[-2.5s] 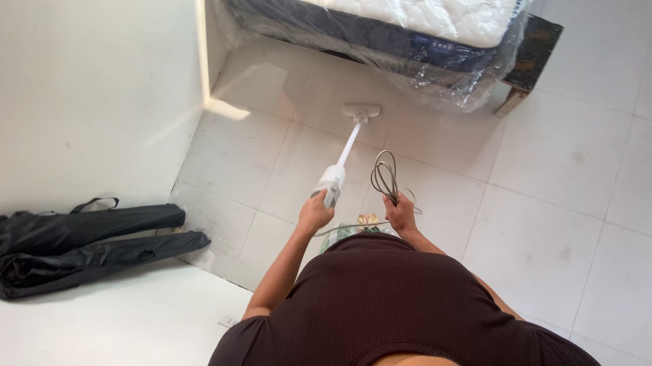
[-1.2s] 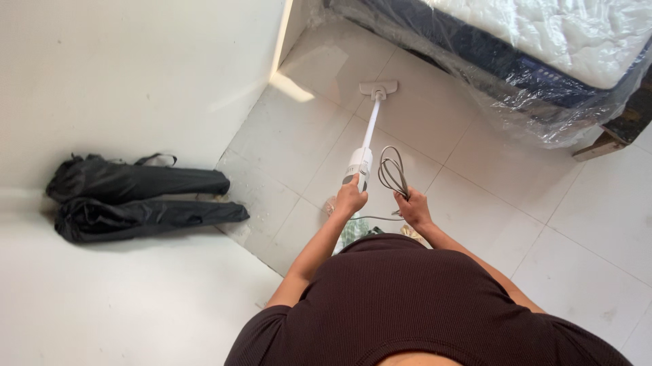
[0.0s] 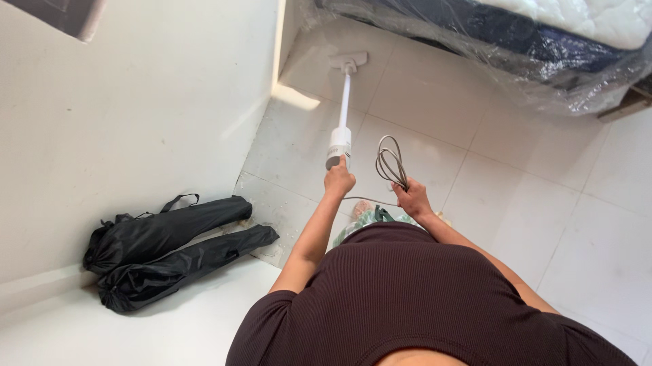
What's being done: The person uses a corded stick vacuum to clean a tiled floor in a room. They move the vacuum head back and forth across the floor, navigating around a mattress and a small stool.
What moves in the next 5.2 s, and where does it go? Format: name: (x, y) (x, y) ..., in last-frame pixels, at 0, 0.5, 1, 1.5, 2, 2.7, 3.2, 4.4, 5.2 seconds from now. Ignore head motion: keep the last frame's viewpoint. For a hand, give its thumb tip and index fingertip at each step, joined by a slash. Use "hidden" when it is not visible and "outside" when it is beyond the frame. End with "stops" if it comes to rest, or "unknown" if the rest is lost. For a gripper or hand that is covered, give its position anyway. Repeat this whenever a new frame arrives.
white stick vacuum: (342, 126) (331, 148) (341, 75) (364, 64) (362, 47) (391, 142) (392, 160) (360, 85) (363, 88)
coiled gray power cord: (392, 166) (383, 150) (397, 96) (432, 37) (424, 38) (418, 120) (432, 154) (417, 62) (411, 61)
left hand: (349, 175)/(341, 154) (334, 200)/(324, 177) (351, 117)/(339, 98) (384, 110)/(366, 95) (388, 86)/(367, 76) (429, 185)/(404, 177) (433, 191)/(408, 188) (401, 91)/(371, 96) (407, 91)/(381, 98)
right hand: (393, 182)/(396, 191) (384, 167)/(389, 176) (399, 113)/(404, 122) (434, 55)/(441, 65) (430, 55)/(438, 64) (437, 128)/(440, 131) (449, 158)/(456, 160) (432, 70)/(440, 74) (426, 67)/(435, 71)

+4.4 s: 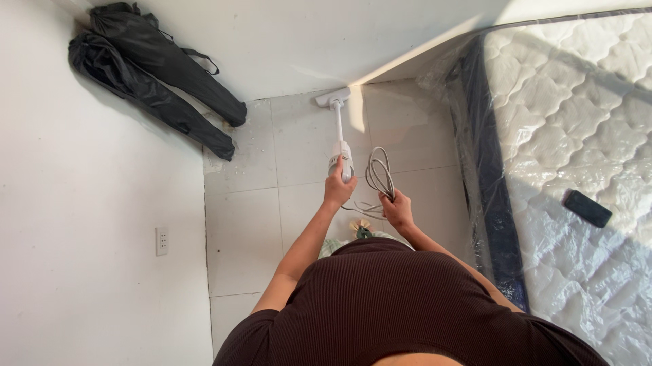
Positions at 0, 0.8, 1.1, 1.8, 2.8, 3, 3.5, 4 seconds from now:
white stick vacuum: (340, 141) (340, 145) (334, 146) (297, 237) (347, 228) (377, 198) (411, 237) (406, 201)
coiled gray power cord: (381, 177) (381, 172) (379, 182) (323, 250) (382, 258) (419, 250) (452, 239) (452, 241)
left hand: (354, 178)/(339, 156) (355, 183)/(342, 166) (349, 184)/(337, 165) (282, 285)/(282, 257) (335, 275)/(332, 248) (375, 243)/(368, 218) (417, 293)/(401, 263) (423, 251)/(409, 225)
right hand: (381, 193)/(382, 202) (382, 187)/(384, 197) (377, 199)/(379, 208) (321, 268)/(324, 277) (379, 275)/(381, 284) (418, 268)/(419, 275) (457, 258)/(461, 267) (457, 260)/(459, 268)

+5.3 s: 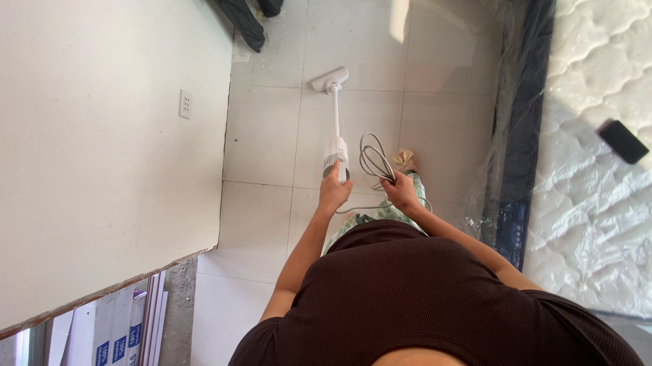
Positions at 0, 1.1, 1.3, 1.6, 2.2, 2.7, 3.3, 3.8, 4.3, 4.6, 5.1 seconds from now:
white stick vacuum: (336, 136) (365, 67) (346, 53) (346, 69) (355, 94) (311, 94) (310, 131) (292, 133) (301, 80) (300, 42) (319, 40)
coiled gray power cord: (378, 161) (417, 53) (422, 48) (417, 55) (389, 83) (390, 95) (354, 119) (346, 111) (343, 57) (358, 17) (342, 24)
left hand: (349, 181)/(335, 159) (387, 102)/(367, 98) (365, 82)/(347, 79) (366, 102)/(348, 97) (388, 108)/(365, 103) (335, 121)/(320, 117) (333, 165)/(317, 153) (309, 170)/(292, 159) (324, 106)/(301, 106) (322, 69)/(308, 66) (337, 80)/(321, 75)
right hand: (382, 177)/(385, 184) (427, 67)/(433, 76) (432, 64)/(437, 73) (427, 71)/(436, 80) (402, 93)/(410, 98) (398, 111)/(405, 120) (360, 136)/(366, 144) (352, 130)/(358, 138) (352, 70)/(361, 78) (366, 33)/(375, 41) (351, 38)/(360, 47)

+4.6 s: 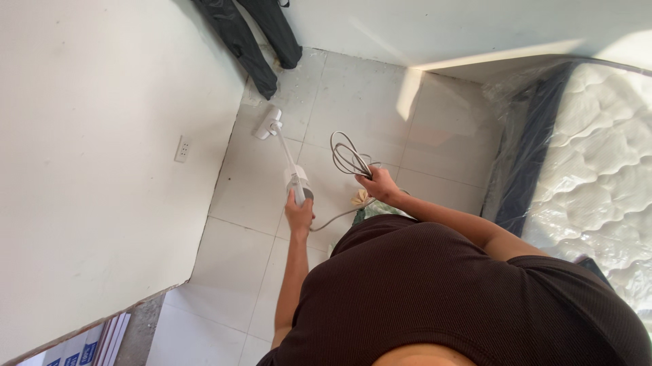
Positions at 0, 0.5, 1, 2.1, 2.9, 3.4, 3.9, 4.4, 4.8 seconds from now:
white stick vacuum: (293, 167) (312, 168) (276, 173) (273, 165) (317, 112) (326, 132) (330, 138) (339, 224) (332, 214)
coiled gray power cord: (351, 158) (337, 158) (307, 192) (303, 177) (349, 121) (357, 118) (361, 138) (379, 206) (382, 213)
left hand: (309, 199)/(297, 186) (321, 214)/(309, 197) (279, 219)/(273, 195) (269, 211)/(268, 187) (323, 155)/(312, 137) (342, 171)/(324, 158) (355, 174)/(336, 160) (375, 263)/(352, 250) (370, 247)/(347, 234)
right hand: (357, 175)/(364, 181) (342, 174)/(349, 181) (306, 209)/(310, 216) (300, 195)/(304, 202) (350, 138)/(356, 148) (364, 134)/(371, 142) (370, 154)/(376, 161) (391, 220)/(398, 225) (396, 228)/(402, 232)

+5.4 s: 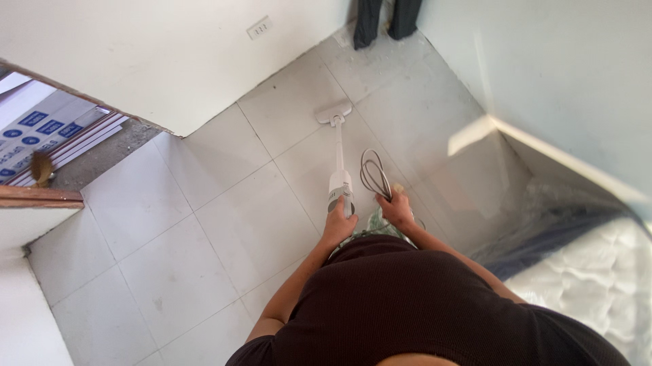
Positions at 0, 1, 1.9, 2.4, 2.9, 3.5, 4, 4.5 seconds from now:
white stick vacuum: (340, 171) (369, 146) (349, 142) (322, 154) (287, 230) (246, 198) (219, 149) (227, 154)
coiled gray power cord: (376, 176) (398, 122) (402, 128) (366, 161) (309, 197) (284, 189) (262, 135) (242, 122)
left hand: (353, 216)/(338, 196) (392, 187)/(370, 177) (378, 186)/(358, 175) (357, 186)/(336, 177) (323, 277)/(303, 265) (272, 224)/(257, 216) (241, 175)/(230, 175) (236, 190)/(238, 193)
right hand: (378, 194)/(381, 200) (410, 134)/(414, 139) (412, 141)/(419, 148) (381, 170)/(386, 174) (322, 208)/(330, 210) (298, 198)/(309, 201) (275, 143)/(283, 147) (256, 126)/(265, 129)

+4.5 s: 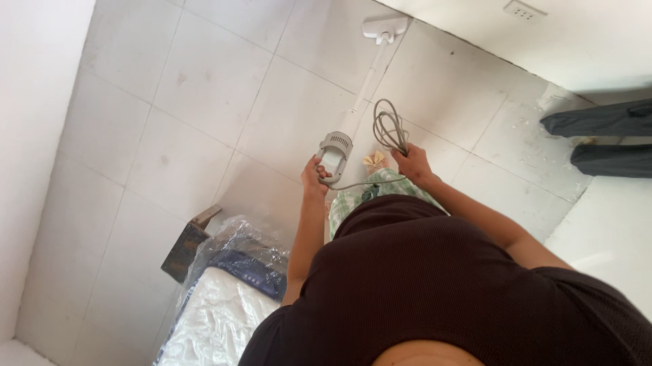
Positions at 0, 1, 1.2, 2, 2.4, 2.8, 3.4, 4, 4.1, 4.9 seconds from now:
white stick vacuum: (348, 120) (328, 92) (327, 86) (303, 72) (263, 35) (237, 42) outside outside outside outside
coiled gray power cord: (390, 129) (368, 113) (371, 105) (327, 83) (301, 56) (270, 22) outside outside outside outside
left hand: (318, 158)/(317, 152) (345, 140)/(332, 120) (343, 129)/(329, 109) (326, 116)/(310, 99) (280, 80)/(266, 64) (255, 87)/(243, 71) (266, 30)/(250, 14) (282, 41)/(264, 33) (295, 39)/(275, 35) outside
right hand: (393, 149)/(394, 157) (374, 133)/(377, 141) (377, 126)/(381, 134) (338, 101)/(344, 106) (317, 70)/(326, 70) (281, 37)/(290, 46) outside/(285, 5) outside outside outside

